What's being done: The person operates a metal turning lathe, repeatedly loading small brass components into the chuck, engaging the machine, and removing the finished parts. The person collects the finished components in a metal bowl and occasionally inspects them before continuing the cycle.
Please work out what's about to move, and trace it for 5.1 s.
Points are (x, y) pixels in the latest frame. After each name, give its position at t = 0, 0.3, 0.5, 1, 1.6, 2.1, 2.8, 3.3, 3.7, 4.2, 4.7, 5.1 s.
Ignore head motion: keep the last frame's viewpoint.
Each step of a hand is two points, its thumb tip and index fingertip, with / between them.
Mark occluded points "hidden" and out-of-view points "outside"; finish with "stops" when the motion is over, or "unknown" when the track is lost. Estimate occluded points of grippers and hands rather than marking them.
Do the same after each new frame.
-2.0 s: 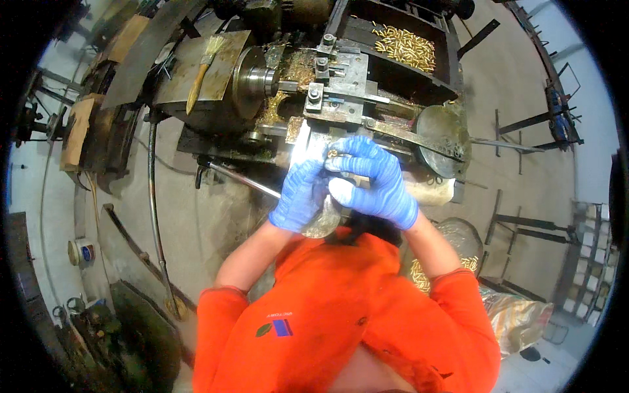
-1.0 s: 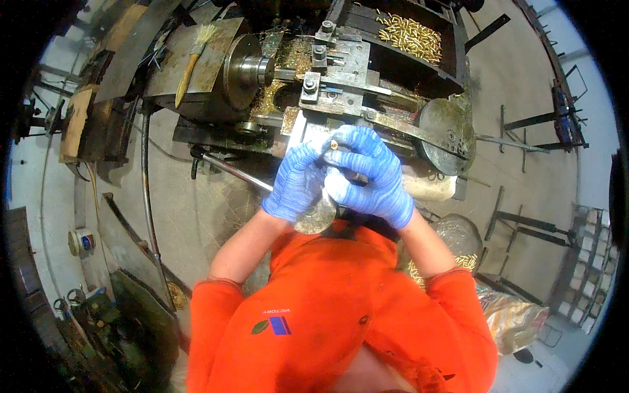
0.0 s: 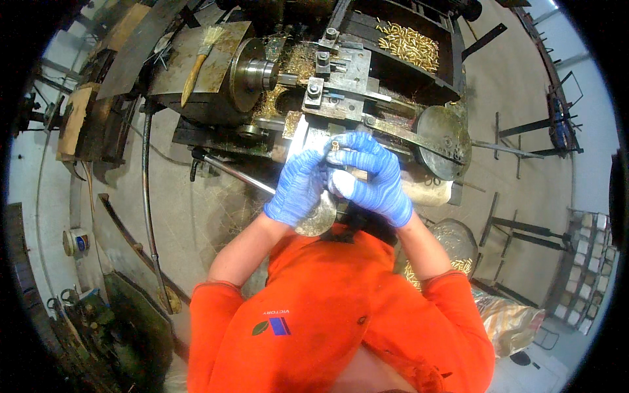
wooden-handled paintbrush: (199, 63) (199, 63) (199, 63) (199, 63) (179, 68) hidden hidden hidden (255, 1) (194, 59) hidden hidden
left hand: (317, 147)/(335, 141) (319, 145)/(337, 140) (318, 144)/(336, 138) (187, 98)/(175, 82) (183, 88)/(174, 77) (294, 60)/(281, 67) (304, 33)/(292, 37) (297, 35)/(288, 37) (253, 11)/(246, 1) (191, 88)/(181, 75) (249, 140)/(240, 140) (243, 140)/(237, 143)
right hand: (335, 181)/(334, 157) (337, 181)/(336, 157) (338, 180)/(337, 156) (402, 86)/(416, 60) (386, 162)/(393, 148) (394, 174)/(399, 164) (404, 185)/(409, 176) (407, 185)/(411, 179) (414, 188)/(417, 183) (429, 198)/(432, 195) (470, 257)/(469, 263) (432, 258)/(438, 259)

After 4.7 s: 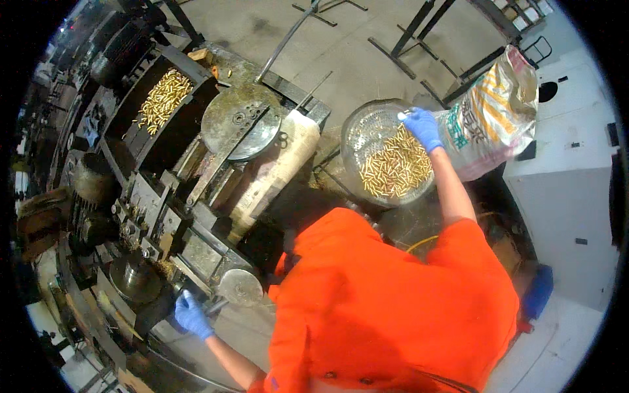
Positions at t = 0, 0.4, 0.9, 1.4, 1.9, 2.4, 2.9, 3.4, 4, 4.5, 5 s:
small brass part: hidden hidden hidden (366, 168) (210, 222) (205, 241) (193, 251) (194, 255) (141, 264) stops
long dark chuck lever: (182, 369) (182, 369) (182, 369) (182, 369) (182, 369) (182, 369) (182, 369) (182, 369) (182, 369) (209, 373) (201, 391)
left hand: (185, 290)/(185, 294) (186, 290)/(189, 294) (186, 291)/(189, 294) (185, 291)/(187, 291) (208, 236)/(212, 229) (208, 240)/(220, 231) (192, 250)/(205, 237) (191, 244)/(207, 244) (175, 357)/(172, 354) (224, 372)/(230, 373) (207, 392)/(206, 392)
right hand: (398, 119)/(406, 121) (381, 157)/(388, 149) (371, 184)/(375, 174) (363, 176)/(367, 168) (246, 240)/(219, 220) (228, 261)/(215, 247) (219, 267)/(203, 255) (219, 268)/(202, 255) (161, 269)/(156, 253) (157, 267)/(151, 248) (154, 275)/(152, 248)

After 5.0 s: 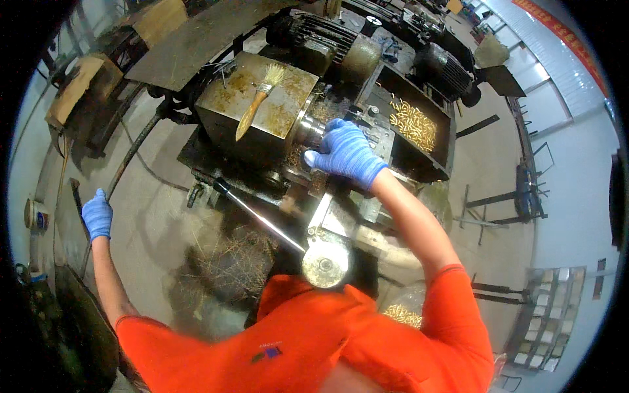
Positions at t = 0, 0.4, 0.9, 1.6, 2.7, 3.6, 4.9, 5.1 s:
shiny cross-slide lever with round hub: (263, 221) (263, 221) (257, 221) (271, 220) (263, 220) (269, 234) (253, 268) (252, 269)
thin feed lever with large disc: (486, 222) (486, 222) (486, 222) (466, 255) (440, 290) (473, 242) (447, 279) (448, 278)
steel lathe tool slide: (374, 133) (374, 133) (374, 133) (368, 153) (369, 153) (370, 158) (357, 168) (359, 168)
left hand: (103, 200)/(101, 198) (163, 184)/(154, 177) (178, 181)/(176, 174) (218, 158)/(216, 162) (210, 148)/(211, 150) (196, 189)/(195, 196) (176, 244)/(178, 247) (179, 244)/(180, 247)
right hand: (307, 155)/(331, 150) (385, 187)/(394, 174) (442, 239)/(446, 238) (457, 254)/(463, 255) (439, 314)/(443, 321) (467, 245)/(473, 245) (456, 301)/(460, 307) (455, 301)/(460, 306)

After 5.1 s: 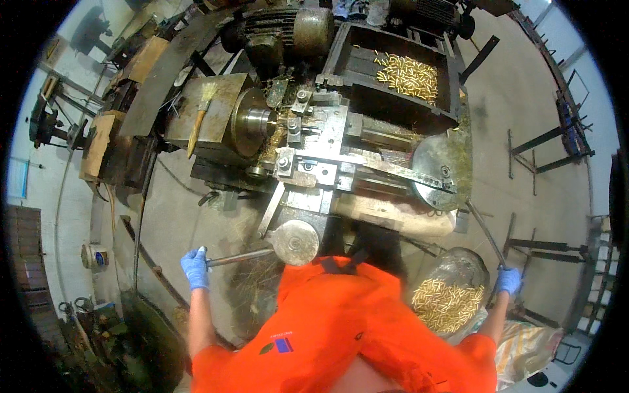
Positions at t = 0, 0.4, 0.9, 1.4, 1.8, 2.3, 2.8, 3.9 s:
shiny cross-slide lever with round hub: (234, 258) (242, 254) (249, 252) stops
steel lathe tool slide: (316, 142) (322, 138) (336, 135) stops
left hand: (203, 247)/(204, 249) (224, 233)/(221, 231) (233, 231)/(229, 229) stops
right hand: (502, 268)/(509, 274) (501, 266)/(509, 272) (502, 270)/(511, 275) (501, 274)/(507, 280) (497, 276)/(505, 283) (495, 281)/(502, 288) (491, 285)/(499, 292) (481, 295)/(490, 301)

